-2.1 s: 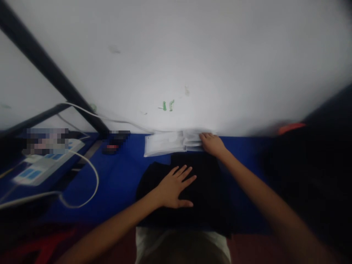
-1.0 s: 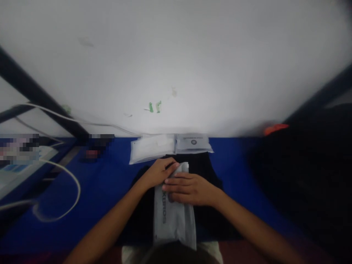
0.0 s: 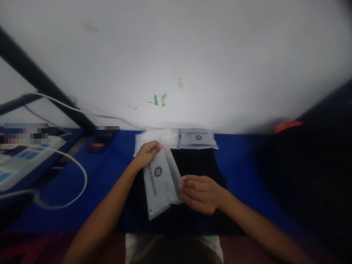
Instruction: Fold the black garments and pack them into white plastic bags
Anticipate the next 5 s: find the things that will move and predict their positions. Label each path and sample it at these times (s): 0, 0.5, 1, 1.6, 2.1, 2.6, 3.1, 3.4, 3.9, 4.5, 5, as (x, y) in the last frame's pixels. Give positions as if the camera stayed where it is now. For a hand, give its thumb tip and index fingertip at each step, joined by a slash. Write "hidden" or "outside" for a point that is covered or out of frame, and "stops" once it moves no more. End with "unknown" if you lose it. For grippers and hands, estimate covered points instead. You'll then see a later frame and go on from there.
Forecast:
translucent white Rockbros zip bag: (162, 180) (170, 193) (173, 204) (193, 154) (180, 143) (162, 139) (161, 140) (161, 138) (168, 137) stops
black garment: hidden hidden hidden hidden (212, 164) (200, 166) (195, 169) (195, 170) (194, 170) (191, 171) (187, 173)
left hand: (165, 147)/(160, 154) (174, 154)/(170, 161) (185, 163)/(184, 166) (182, 169)/(184, 173) (152, 148)/(158, 146) (140, 148)/(143, 142) (155, 155)/(154, 143) (153, 152)/(150, 140) (160, 149)/(157, 137) (174, 177)/(181, 154) (171, 170)/(174, 150)
right hand: (184, 198)/(181, 199) (188, 181)/(180, 179) (178, 190)/(184, 194) (200, 162)/(195, 156) (218, 165)/(214, 157) (204, 166)/(199, 158) (206, 166)/(194, 162) (205, 165)/(194, 161) (201, 166)/(191, 164) (200, 172)/(185, 160) (205, 173)/(198, 173)

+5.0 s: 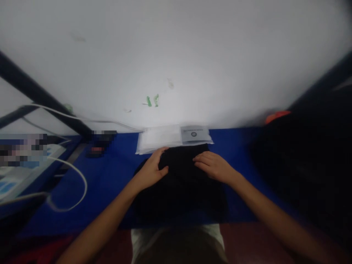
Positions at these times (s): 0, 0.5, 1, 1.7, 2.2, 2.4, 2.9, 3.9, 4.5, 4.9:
translucent white Rockbros zip bag: (195, 135) (195, 135) (195, 135) (195, 135) (195, 135) (195, 135) (195, 135) (193, 135) (197, 134) (173, 188)
black garment: (183, 169) (196, 178) (175, 172) (187, 178) (187, 167) (186, 166) (185, 170) (193, 151) stops
left hand: (168, 167)/(169, 148) (202, 189)/(207, 164) (149, 170)/(156, 155) (157, 189)/(165, 174) (164, 158)/(163, 160) (164, 152)/(162, 150) (165, 186)/(165, 184) (182, 208)/(191, 199) (186, 183)/(190, 166) (167, 146)/(171, 143)
right hand: (200, 167)/(193, 168) (214, 177)/(204, 170) (209, 176)/(197, 173) (225, 178)/(211, 176) (212, 158)/(208, 157) (206, 148)/(203, 144) (206, 181)/(202, 176) (204, 138)/(198, 134) (214, 136)/(210, 130) (189, 172)/(180, 173)

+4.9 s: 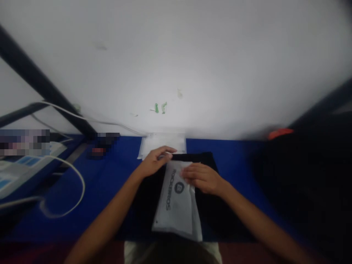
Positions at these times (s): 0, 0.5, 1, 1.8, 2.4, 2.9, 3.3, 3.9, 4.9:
translucent white Rockbros zip bag: (178, 199) (172, 209) (166, 220) (170, 195) (170, 200) (169, 205) (181, 170) (179, 148) (164, 145)
black garment: hidden hidden hidden hidden hidden hidden (197, 170) (193, 178) (197, 188)
left hand: (172, 154)/(175, 152) (184, 167)/(185, 171) (185, 172)/(182, 175) (173, 157)/(169, 161) (177, 162)/(179, 163) (179, 167)/(182, 167) (170, 156)/(171, 149) (157, 143)/(157, 137) (195, 200)/(196, 163)
right hand: (193, 184)/(184, 184) (190, 178)/(184, 176) (188, 181)/(182, 180) (190, 202)/(185, 200) (187, 195)/(177, 194) (175, 194)/(178, 197) (190, 166)/(186, 167) (202, 190)/(187, 168) (204, 186)/(192, 175)

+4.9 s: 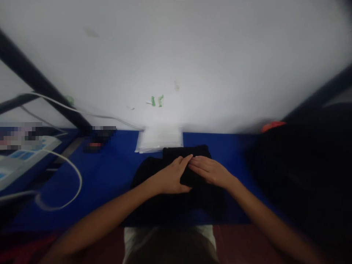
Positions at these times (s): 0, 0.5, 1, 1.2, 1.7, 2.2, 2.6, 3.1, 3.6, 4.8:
black garment: (194, 177) (185, 177) (192, 179) (179, 174) (176, 174) (182, 177) (173, 170) (180, 178) (189, 169) (187, 174)
left hand: (191, 189)/(193, 155) (168, 194)/(171, 160) (187, 178)/(195, 163) (166, 163)/(174, 155) (161, 167)/(166, 159) (180, 171)/(179, 170) (145, 161)/(140, 160) (148, 178)/(148, 162) (169, 155)/(170, 154) (165, 200)/(170, 191)
right hand: (200, 175)/(188, 165) (203, 179)/(192, 172) (203, 178)/(193, 169) (202, 179)/(188, 171) (193, 178)/(188, 177) (196, 179)/(185, 164) (206, 172)/(197, 170) (219, 187)/(210, 180) (213, 159)/(211, 159) (203, 195)/(201, 188)

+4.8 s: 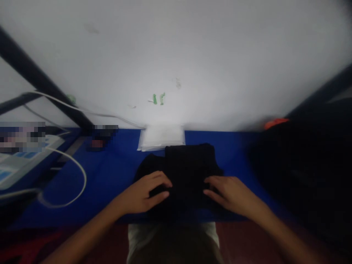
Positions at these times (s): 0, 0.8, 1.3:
left hand: (168, 197)/(173, 188) (175, 186)/(176, 164) (182, 163)/(179, 147)
right hand: (206, 192)/(203, 185) (195, 185)/(195, 164) (187, 159)/(190, 144)

